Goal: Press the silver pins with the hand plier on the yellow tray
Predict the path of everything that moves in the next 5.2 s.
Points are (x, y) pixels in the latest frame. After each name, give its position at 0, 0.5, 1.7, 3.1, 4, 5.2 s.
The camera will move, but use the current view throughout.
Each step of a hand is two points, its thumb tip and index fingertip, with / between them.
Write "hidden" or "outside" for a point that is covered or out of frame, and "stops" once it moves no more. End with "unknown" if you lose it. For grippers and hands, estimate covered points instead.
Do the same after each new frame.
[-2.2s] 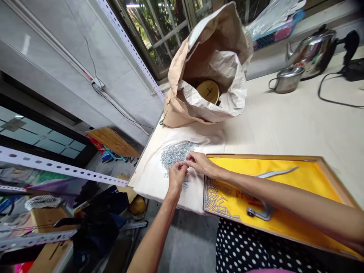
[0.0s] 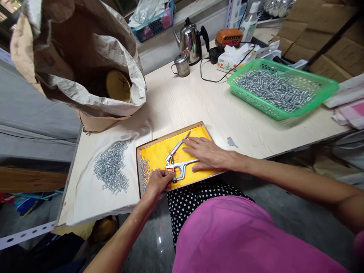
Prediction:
left hand: (178, 172)/(173, 180) (178, 172)/(173, 180) (186, 162)/(182, 153) (101, 191)/(106, 190) (178, 164)/(175, 170) (182, 168)/(176, 173)
right hand: (192, 168)/(185, 153) (191, 164)/(186, 149) (193, 163)/(189, 154) (190, 159)/(193, 158) (191, 155)/(192, 157) (191, 156)/(192, 159)

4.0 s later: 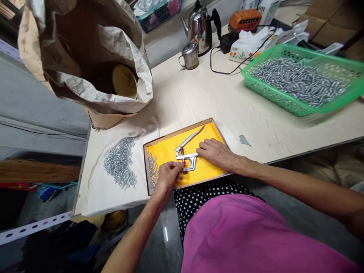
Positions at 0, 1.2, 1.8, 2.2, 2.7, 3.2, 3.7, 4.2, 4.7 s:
silver hand plier: (188, 153) (188, 154) (189, 154) (188, 155) (199, 151) (198, 153) (192, 162) (184, 161) (189, 155)
left hand: (186, 162)/(183, 168) (190, 166)/(184, 172) (188, 167)/(184, 173) (185, 165)/(182, 171) (201, 157)/(199, 143) (203, 159)/(203, 153) (182, 166)/(185, 160) (130, 187)/(130, 191) (131, 189)/(131, 191)
right hand: (200, 153)/(201, 155) (199, 154)/(200, 157) (200, 157)/(193, 138) (201, 156)/(201, 146) (208, 155)/(205, 146) (206, 155)/(204, 146) (202, 148)/(203, 148) (196, 166)/(201, 168) (203, 157)/(207, 158)

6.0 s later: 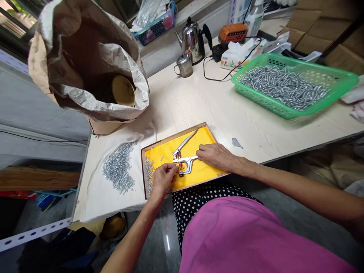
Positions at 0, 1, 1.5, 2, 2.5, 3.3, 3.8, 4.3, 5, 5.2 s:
silver hand plier: (185, 156) (186, 155) (185, 155) (190, 154) (186, 156) (183, 165) (186, 166) (184, 164) stops
small silver pin: hidden hidden hidden hidden hidden hidden hidden hidden (166, 171) (177, 176)
left hand: (180, 166)/(177, 170) (185, 167)/(181, 171) (181, 166)/(179, 170) (193, 161)/(191, 147) (188, 159)/(185, 148) (167, 179)/(170, 180) (127, 172)/(129, 172) (130, 167)/(131, 169) (165, 171)/(164, 171) (180, 174)/(177, 176)
right hand: (199, 156)/(202, 157) (199, 161)/(190, 141) (197, 158)/(197, 147) (200, 158)/(197, 148) (200, 160)/(192, 149) (205, 160)/(201, 163) (205, 162)/(202, 163) (201, 161)/(202, 162) stops

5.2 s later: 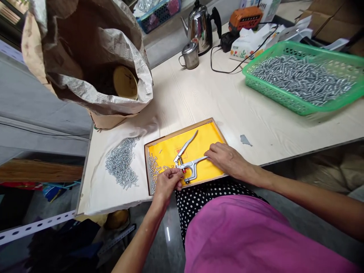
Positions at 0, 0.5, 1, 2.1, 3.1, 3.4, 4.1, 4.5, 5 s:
left hand: (186, 172)/(182, 173) (189, 173)/(185, 178) (190, 174)/(185, 181) (187, 175)/(184, 183) (201, 164)/(201, 157) (202, 163)/(202, 163) (178, 173)/(177, 177) (133, 159)/(135, 161) (132, 158)/(135, 159)
right hand: (208, 157)/(209, 159) (209, 156)/(211, 159) (211, 157)/(212, 161) (202, 162)/(199, 147) (204, 161)/(203, 151) (197, 136)/(198, 136) (204, 155)/(206, 158) stops

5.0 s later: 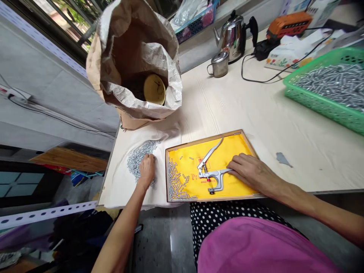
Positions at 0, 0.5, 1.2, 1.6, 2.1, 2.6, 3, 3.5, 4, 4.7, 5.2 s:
silver hand plier: (214, 169) (215, 168) (215, 169) (215, 169) (215, 169) (216, 170) (220, 168) (226, 168) (216, 173) (216, 174) (220, 174)
small silver pin: hidden (201, 176) (213, 185) (213, 186) (212, 186) (211, 187) (211, 187) (211, 187) (211, 188) hidden hidden
left hand: (153, 159)/(155, 161) (201, 175)/(197, 177) (218, 182)/(211, 188) (218, 184)/(212, 190) (214, 185)/(210, 190) (212, 184)/(210, 192) (228, 178)/(222, 160) (229, 173)/(226, 169) (212, 184)/(204, 193) (200, 188)/(198, 195) (194, 160)/(193, 160)
right hand: (229, 170)/(231, 172) (229, 169)/(232, 169) (229, 169)/(231, 169) (230, 171)/(231, 170) (228, 174)/(217, 151) (229, 175)/(224, 154) (230, 174)/(230, 162) (234, 168)/(235, 169) (234, 181)/(233, 174) (233, 176)/(235, 181) (236, 177)/(241, 179)

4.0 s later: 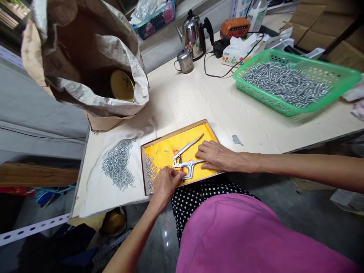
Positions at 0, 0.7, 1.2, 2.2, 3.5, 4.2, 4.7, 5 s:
left hand: (183, 171)/(177, 180) (174, 177)/(172, 184) (167, 153)/(167, 153) (125, 158)/(129, 159) (187, 169)/(185, 175) (188, 170)/(183, 178) (187, 169)/(184, 177) (185, 171)/(185, 176)
right hand: (201, 165)/(201, 159) (200, 161)/(202, 165) (201, 161)/(206, 163) (200, 162)/(205, 162) (201, 158)/(204, 159) stops

